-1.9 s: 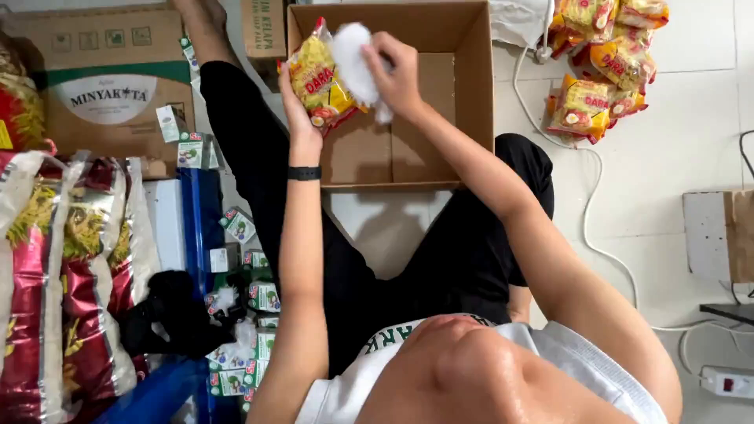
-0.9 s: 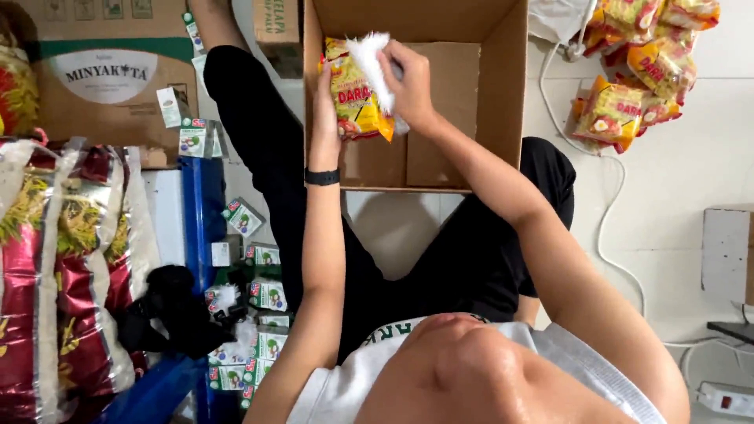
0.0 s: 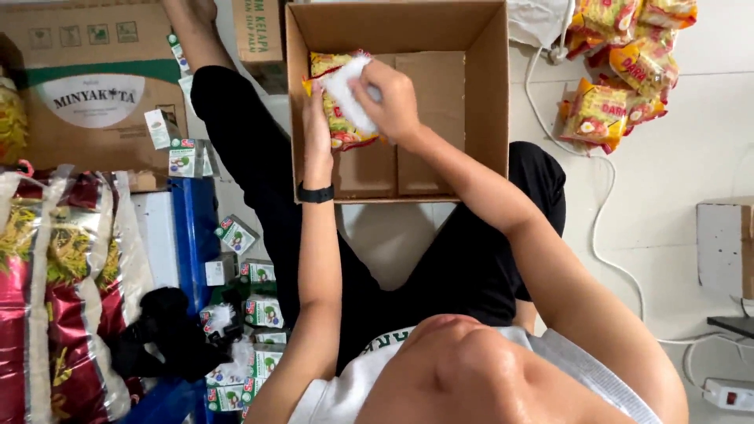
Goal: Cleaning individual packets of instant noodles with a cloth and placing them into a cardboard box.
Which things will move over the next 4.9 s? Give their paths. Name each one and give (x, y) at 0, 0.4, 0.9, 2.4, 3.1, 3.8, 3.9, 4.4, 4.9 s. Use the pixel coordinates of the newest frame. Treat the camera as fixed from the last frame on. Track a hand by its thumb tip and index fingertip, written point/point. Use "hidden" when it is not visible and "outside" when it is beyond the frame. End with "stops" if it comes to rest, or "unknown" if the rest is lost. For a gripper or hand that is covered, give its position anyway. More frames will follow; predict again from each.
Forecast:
yellow instant noodle packet: (343, 115) (356, 121) (347, 123) hidden (322, 83) (310, 92) (313, 90) (319, 89) (306, 94)
fluffy white cloth: (349, 91) (356, 92) (348, 80) (342, 78) (353, 103) (351, 119) (352, 120) (362, 113) (352, 115)
small green label scrap: hidden hidden hidden hidden (367, 75) (345, 91) (351, 88) (372, 61) (352, 73)
left hand: (314, 84)/(328, 74) (336, 87)/(325, 89) (314, 89)/(310, 77) (309, 84)/(324, 70) (307, 85)/(335, 65) (312, 90)/(335, 71) (317, 89)/(339, 72) (335, 95)/(326, 77) (333, 95)/(320, 74)
right hand: (353, 80)/(370, 94) (357, 84)/(368, 90) (353, 87)/(361, 86) (333, 131)/(315, 103) (367, 85)/(357, 67) (345, 103)/(344, 79) (351, 91)/(352, 80) (381, 52)/(385, 59) (354, 77)/(357, 50)

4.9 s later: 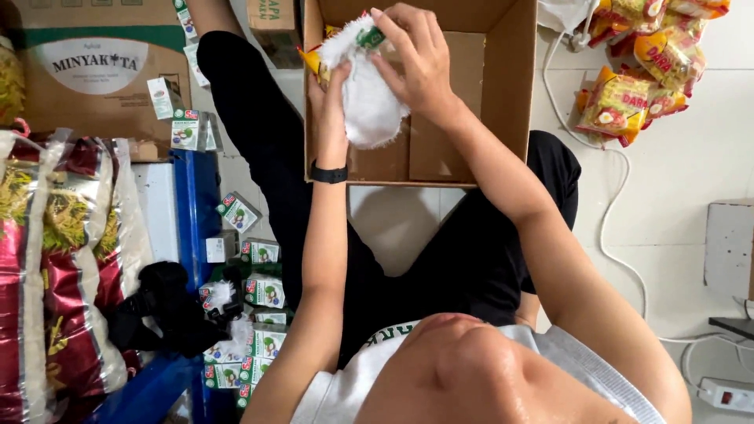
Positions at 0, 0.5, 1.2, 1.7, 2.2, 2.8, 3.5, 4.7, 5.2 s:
yellow instant noodle packet: (318, 61) (325, 61) (368, 63) (377, 62) (333, 73) (339, 73) (345, 73) (347, 87) (347, 91)
left hand: (347, 64)/(334, 41) (342, 73)/(330, 49) (336, 69)/(339, 45) (336, 69)/(339, 53) (326, 55)/(335, 37) (339, 66)/(348, 54) (327, 59)/(342, 41) (331, 64)/(349, 50) (328, 65)/(347, 56)
right hand: (371, 43)/(377, 12) outside/(448, 4) (388, 49)/(379, 39) (374, 55)/(374, 67) (355, 72)/(351, 17) (350, 82)/(328, 59) (373, 60)/(354, 32) (361, 66)/(343, 42) (359, 74)/(344, 49)

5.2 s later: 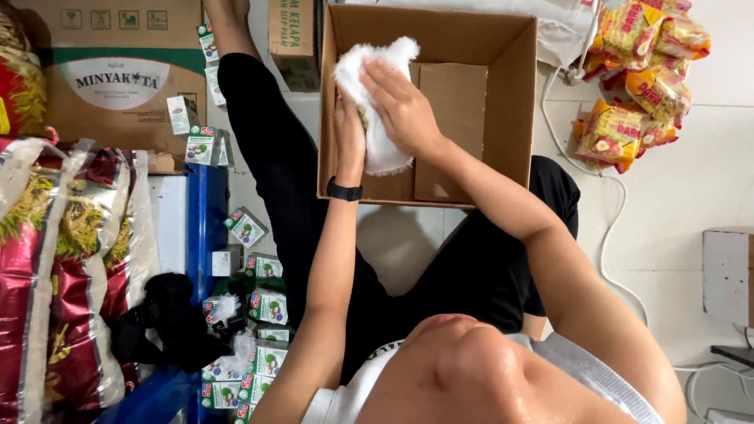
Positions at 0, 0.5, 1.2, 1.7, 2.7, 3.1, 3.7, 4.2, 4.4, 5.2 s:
left hand: (344, 89)/(361, 81) (343, 89)/(360, 78) (348, 87)/(362, 75) (346, 94)/(360, 82) (347, 88)/(364, 82) (351, 85)/(367, 79) (348, 71)/(369, 81) (341, 82)/(350, 81) (339, 91)/(353, 82) (336, 87)/(350, 74)
right hand: (373, 97)/(361, 74) (358, 115)/(345, 92) (378, 92)/(365, 70) (372, 99)/(360, 74) (362, 109)/(346, 88) (366, 107)/(351, 87) (379, 90)/(370, 70) (368, 100)/(356, 82) (371, 96)/(356, 73) (363, 106)/(346, 84)

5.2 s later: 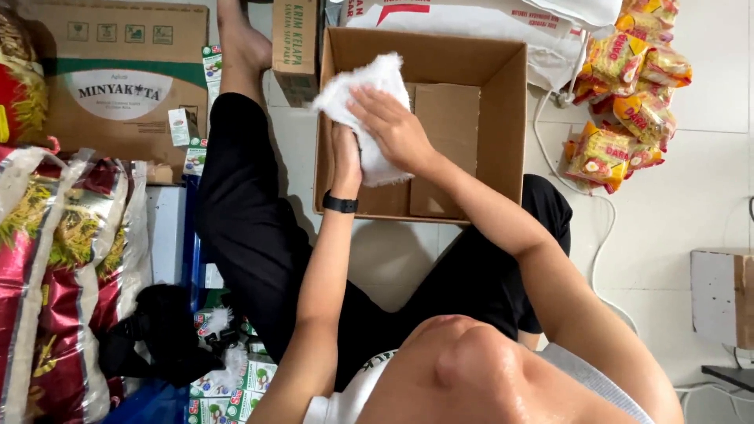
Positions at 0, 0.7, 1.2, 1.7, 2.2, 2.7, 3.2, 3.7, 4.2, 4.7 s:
yellow instant noodle packet: hidden hidden hidden hidden hidden (354, 132) (354, 120) (365, 116) (370, 113) (361, 117)
fluffy white cloth: (370, 115) (373, 117) (370, 112) (367, 114) (368, 109) (370, 109) (378, 111) (389, 118) (395, 120) (387, 122)
left hand: (337, 103)/(351, 91) (342, 103)/(349, 99) (344, 102)/(354, 99) (342, 105)/(357, 96) (335, 101)/(350, 89) (331, 105)/(350, 98) (340, 102)/(356, 105) (349, 98)/(353, 115) stops
right hand: (363, 122)/(348, 101) (364, 123)/(349, 104) (357, 131)/(340, 112) (361, 130)/(343, 110) (365, 121)/(349, 102) (373, 111)/(357, 93) (378, 104)/(368, 78) (401, 99)/(397, 79) (395, 83)/(388, 78) (384, 95)/(383, 82)

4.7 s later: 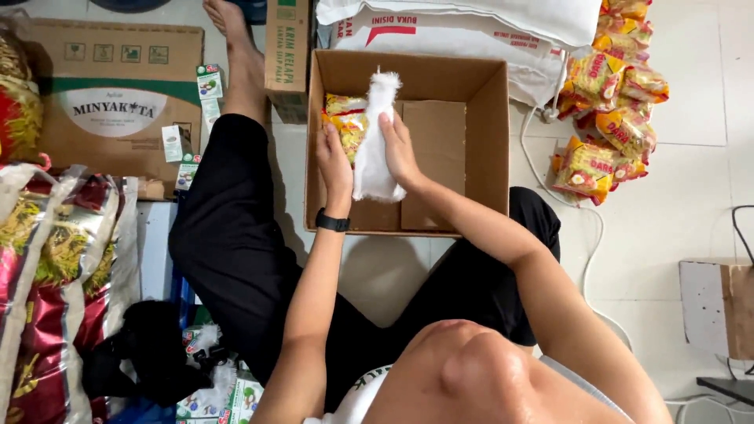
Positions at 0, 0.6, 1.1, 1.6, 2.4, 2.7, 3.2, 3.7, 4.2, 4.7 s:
yellow instant noodle packet: (350, 134) (348, 136) (349, 139) (350, 148) (344, 164) (342, 160) (351, 160) (345, 156) (358, 160) (370, 164)
fluffy white cloth: (376, 139) (373, 139) (373, 145) (377, 146) (374, 158) (372, 162) (376, 144) (374, 151) (387, 141) (423, 105)
left hand: (331, 118)/(345, 128) (330, 122)/(341, 125) (329, 121)/(342, 128) (330, 129)/(339, 133) (319, 143)/(327, 139) (311, 142)/(326, 136) (323, 139)/(338, 136) (316, 133)/(331, 131) (341, 142)/(354, 145) (338, 145)/(353, 152)
right hand: (373, 113)/(372, 100) (376, 119)/(375, 106) (375, 111)/(366, 110) (374, 115)/(363, 116) (371, 128)/(357, 127) (365, 135)/(356, 132) (375, 115)/(358, 133) (359, 127)/(353, 122) (397, 109)/(384, 114) (437, 60)/(441, 87)

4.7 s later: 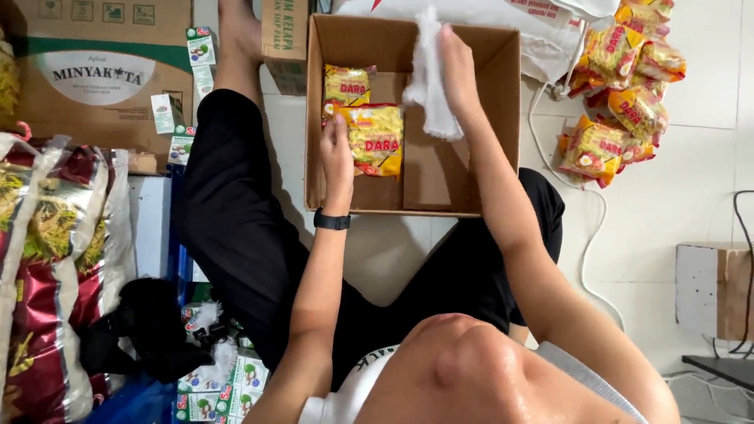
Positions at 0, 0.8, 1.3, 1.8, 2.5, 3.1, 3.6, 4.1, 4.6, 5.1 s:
yellow instant noodle packet: (372, 139) (348, 121) (362, 101) (357, 94) (381, 78) (397, 97) (386, 93) stops
fluffy white cloth: (430, 77) (423, 153) (419, 141) (413, 143) (434, 127) (442, 134) (426, 145) (423, 146) (464, 105) (560, 171)
left hand: (339, 118)/(354, 126) (312, 115)/(332, 111) (320, 115)/(335, 113) (312, 120)/(329, 104) (315, 119)/(332, 101) (328, 123)/(326, 113) (322, 123)/(324, 117) (317, 123)/(325, 119) stops
right hand: (447, 27)/(449, 57) (371, 136)/(379, 138) (379, 101)/(383, 127) (375, 102)/(385, 128) (401, 79)/(394, 96) (403, 97)/(430, 112) (393, 103)/(406, 124) (389, 103)/(400, 115) (457, 64)/(466, 81) (551, 125)/(623, 117)

